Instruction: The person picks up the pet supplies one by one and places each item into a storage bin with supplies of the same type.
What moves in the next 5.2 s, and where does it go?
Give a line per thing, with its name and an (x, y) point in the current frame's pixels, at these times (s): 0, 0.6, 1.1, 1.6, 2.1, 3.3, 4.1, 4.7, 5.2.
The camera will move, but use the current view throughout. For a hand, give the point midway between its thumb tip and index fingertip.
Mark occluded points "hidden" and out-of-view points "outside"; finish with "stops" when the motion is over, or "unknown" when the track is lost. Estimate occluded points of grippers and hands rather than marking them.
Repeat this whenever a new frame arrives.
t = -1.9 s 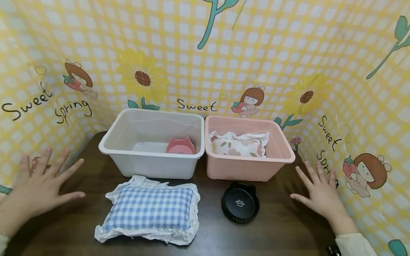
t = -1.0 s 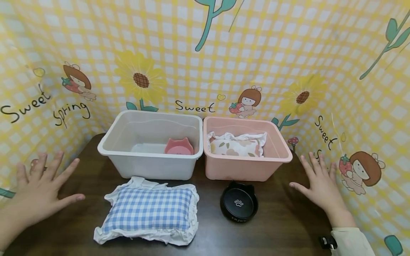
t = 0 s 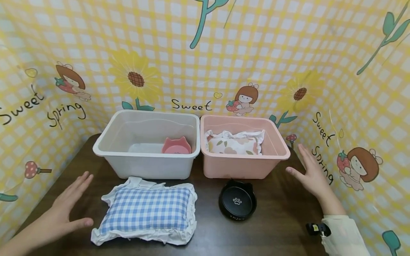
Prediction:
blue gingham pillow with white ruffle: (149, 209) (149, 209) (149, 209) (150, 209) (152, 209) (156, 203) (165, 192) (172, 166) (182, 144)
left hand: (89, 198) (100, 206) (110, 213) (114, 211) (114, 216) (113, 210) (116, 195) (122, 167) (135, 145)
right hand: (284, 155) (280, 148) (275, 148) stops

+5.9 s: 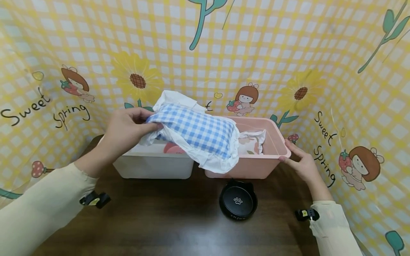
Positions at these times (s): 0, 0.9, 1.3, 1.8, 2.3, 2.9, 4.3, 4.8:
blue gingham pillow with white ruffle: (195, 130) (214, 117) (224, 117) (236, 121) (243, 127) (248, 135) (240, 143) (239, 144)
left hand: (155, 123) (178, 110) (190, 110) (206, 113) (217, 118) (228, 128) (215, 139) (219, 141)

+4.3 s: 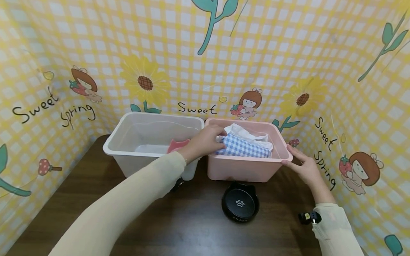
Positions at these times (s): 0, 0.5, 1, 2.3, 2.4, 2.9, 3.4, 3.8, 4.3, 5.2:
left hand: (219, 141) (224, 143) (228, 151) (226, 185) (226, 184) (227, 183) (227, 183) (227, 183) (225, 183) (226, 179)

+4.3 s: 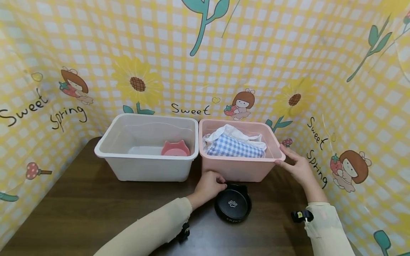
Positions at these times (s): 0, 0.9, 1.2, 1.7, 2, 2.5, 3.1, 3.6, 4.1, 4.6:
black cat-ear pet bowl with paw print: (233, 203) (227, 200) (220, 202) (214, 193) (211, 185) (208, 170) (195, 150) (177, 138) (157, 132) (149, 137)
left hand: (219, 184) (219, 179) (218, 182) (213, 175) (209, 166) (206, 151) (194, 129) (175, 117) (153, 112) (143, 119)

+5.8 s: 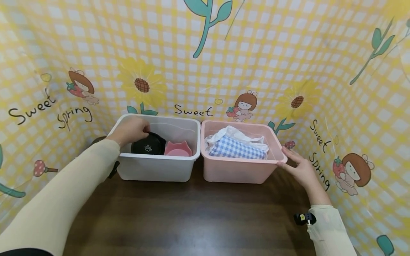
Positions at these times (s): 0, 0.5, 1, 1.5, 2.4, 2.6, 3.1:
left hand: (143, 134) (142, 134) (141, 130) (136, 127) (118, 136) (114, 140) (98, 152)
right hand: (273, 154) (273, 154) (273, 154) (273, 154) (273, 156) (274, 158) (276, 163)

